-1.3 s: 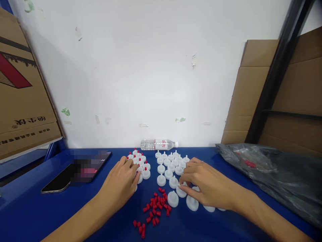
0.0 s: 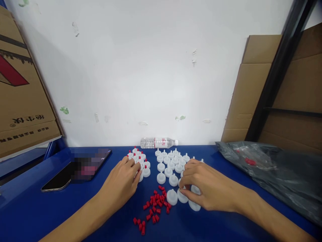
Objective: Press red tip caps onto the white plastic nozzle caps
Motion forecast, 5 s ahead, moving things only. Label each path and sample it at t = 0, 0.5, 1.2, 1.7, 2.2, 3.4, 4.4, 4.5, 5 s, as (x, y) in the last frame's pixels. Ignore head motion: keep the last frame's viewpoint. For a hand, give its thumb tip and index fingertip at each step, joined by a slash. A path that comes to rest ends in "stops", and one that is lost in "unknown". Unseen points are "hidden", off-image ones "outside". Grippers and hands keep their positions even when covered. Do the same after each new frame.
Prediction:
white plastic nozzle cap: (140, 176) (148, 172) (169, 199) (182, 160) (180, 168) (177, 174) hidden hidden hidden
white plastic nozzle cap: hidden hidden hidden hidden hidden (147, 173) (169, 194) (178, 182) (194, 166)
left hand: (138, 169)/(138, 175) (145, 170)/(147, 173) (156, 192)/(157, 193) (148, 181)/(146, 195) (152, 191)/(165, 193) (144, 174)/(151, 171) (160, 189)/(159, 198) (156, 185)/(155, 199) (156, 192)/(164, 190)
right hand: (184, 190)/(187, 199) (178, 178)/(175, 177) (165, 204)/(163, 197) (183, 164)/(177, 161) (179, 167)/(176, 168) (181, 169)/(176, 173) (168, 197)/(165, 191) (179, 184)/(170, 184) (187, 167)/(188, 167)

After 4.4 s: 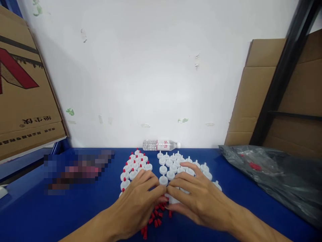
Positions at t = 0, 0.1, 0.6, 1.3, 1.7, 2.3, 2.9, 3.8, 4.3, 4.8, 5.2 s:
white plastic nozzle cap: (172, 198) (181, 186) (198, 169) (196, 181) (195, 188) hidden hidden hidden hidden hidden hidden
white plastic nozzle cap: hidden hidden hidden hidden (135, 189) (155, 177) (172, 202) (195, 169) (192, 169) (189, 177) (188, 178)
white plastic nozzle cap: hidden hidden hidden hidden (125, 199) hidden hidden hidden (130, 198) (137, 198) (138, 198)
red tip cap: hidden hidden hidden hidden hidden (150, 175) (158, 199) hidden hidden hidden hidden
left hand: (163, 192)/(162, 201) (159, 188)/(157, 202) (159, 195)/(166, 193) (145, 170)/(143, 178) (137, 172)/(129, 182) (151, 177)/(147, 179) (160, 200)/(158, 205) (150, 180)/(148, 187) (132, 180)/(127, 190) (142, 184)/(133, 191) (142, 182)/(134, 190)
right hand: (171, 201)/(168, 194) (182, 187)/(173, 187) (190, 170)/(191, 170) (195, 183)/(193, 186) (194, 183)/(196, 189) (180, 186)/(174, 173) (172, 204)/(163, 200) (186, 169)/(186, 166) (190, 164)/(192, 167) (188, 172)/(189, 176) (189, 174)/(189, 178)

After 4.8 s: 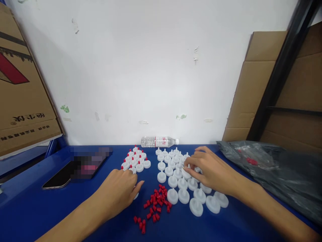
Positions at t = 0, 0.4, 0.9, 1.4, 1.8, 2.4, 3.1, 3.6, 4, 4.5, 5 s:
white plastic nozzle cap: (135, 194) (136, 194) (137, 194) (139, 192) (142, 190) (147, 183) (168, 198) (166, 199) (192, 163) (183, 167) (178, 173)
red tip cap: hidden hidden hidden hidden hidden (145, 181) (158, 198) hidden hidden hidden hidden
left hand: (140, 180)/(131, 187) (140, 178)/(132, 187) (140, 180)/(132, 188) (140, 180)/(131, 192) (143, 178)/(134, 190) (148, 181)/(142, 185) (160, 198)/(155, 210) (161, 186)/(149, 208) (149, 172)/(139, 183) (151, 183)/(158, 185) (150, 186)/(159, 184)
right hand: (186, 168)/(187, 171) (187, 170)/(187, 173) (186, 171)/(185, 175) (187, 171)/(187, 175) (187, 171)/(186, 175) (184, 166)/(182, 167) (162, 207)/(162, 197) (165, 201)/(163, 195) (187, 159)/(182, 158) (180, 166)/(178, 167) (178, 170)/(177, 172)

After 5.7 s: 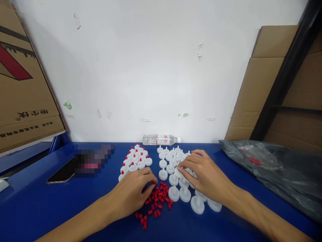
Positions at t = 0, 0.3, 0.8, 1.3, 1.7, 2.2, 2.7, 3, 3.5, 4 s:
white plastic nozzle cap: (122, 177) (122, 177) (127, 175) (132, 173) (136, 171) (170, 188) (184, 176) (188, 160) (187, 162) (185, 161)
white plastic nozzle cap: hidden hidden hidden hidden hidden (125, 170) (125, 170) (125, 170) (127, 173) (130, 177)
red tip cap: (122, 172) (122, 172) hidden hidden hidden (159, 187) (154, 188) (151, 188) (147, 189) (147, 189)
left hand: (152, 184)/(157, 187) (155, 185)/(159, 186) (134, 159)/(136, 162) (134, 163)/(130, 165) (136, 165)/(133, 170) (164, 188)/(160, 189) (146, 163)/(136, 182) (153, 184)/(151, 189) (139, 162)/(134, 167) (129, 166)/(123, 176)
right hand: (180, 168)/(178, 170) (180, 169)/(177, 170) (181, 169)/(178, 171) (181, 170)/(177, 169) (181, 170)/(179, 174) (163, 207)/(162, 179) (178, 173)/(173, 170) (186, 159)/(184, 157) stops

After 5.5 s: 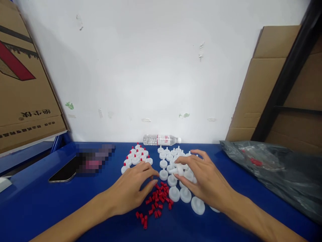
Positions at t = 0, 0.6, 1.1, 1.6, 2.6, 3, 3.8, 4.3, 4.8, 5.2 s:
white plastic nozzle cap: (178, 171) (176, 173) (173, 180) hidden hidden hidden hidden hidden hidden hidden
white plastic nozzle cap: hidden (155, 169) (156, 177) stops
white plastic nozzle cap: (125, 169) (135, 166) (142, 163) (172, 190) (183, 169) (179, 178) (174, 180) hidden hidden hidden
white plastic nozzle cap: hidden hidden hidden (125, 169) hidden hidden hidden (128, 168) (142, 168) (168, 198)
red tip cap: hidden hidden hidden (125, 164) hidden hidden hidden hidden (137, 162) (157, 198)
left hand: (154, 179)/(159, 179) (150, 170)/(158, 169) (140, 165)/(144, 162) (160, 193)/(162, 190) (149, 168)/(145, 175) (154, 177)/(154, 179) (146, 166)/(142, 173) (130, 156)/(126, 160) (143, 161)/(135, 170) (166, 204)/(159, 198)
right hand: (179, 172)/(177, 164) (175, 182)/(169, 166) (178, 181)/(167, 174) (170, 195)/(164, 178) (181, 168)/(179, 165) (177, 176)/(174, 173) (175, 180)/(173, 177) (175, 182)/(170, 182) (173, 185)/(166, 178) (161, 205)/(161, 195)

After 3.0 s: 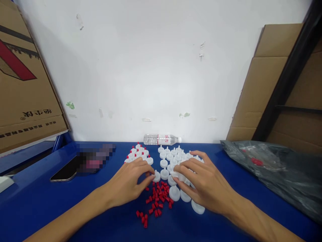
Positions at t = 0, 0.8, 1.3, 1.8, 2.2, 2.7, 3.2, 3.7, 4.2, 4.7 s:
white plastic nozzle cap: hidden hidden (128, 168) (142, 168) (167, 197) (173, 181) (175, 178) stops
red tip cap: hidden hidden hidden (137, 162) (156, 197) hidden hidden hidden hidden hidden
left hand: (154, 177)/(154, 179) (146, 165)/(142, 172) (130, 155)/(126, 159) (144, 160)/(135, 170) (165, 203)/(159, 197) (146, 166)/(139, 188) (154, 182)/(155, 179) (144, 169)/(150, 162) (142, 167)/(149, 159) (142, 167)/(149, 167)
right hand: (177, 175)/(174, 173) (175, 179)/(173, 176) (175, 181)/(170, 181) (173, 184)/(166, 177) (161, 204)/(161, 194) (171, 184)/(167, 175) (174, 180)/(169, 170) (174, 182)/(168, 172) stops

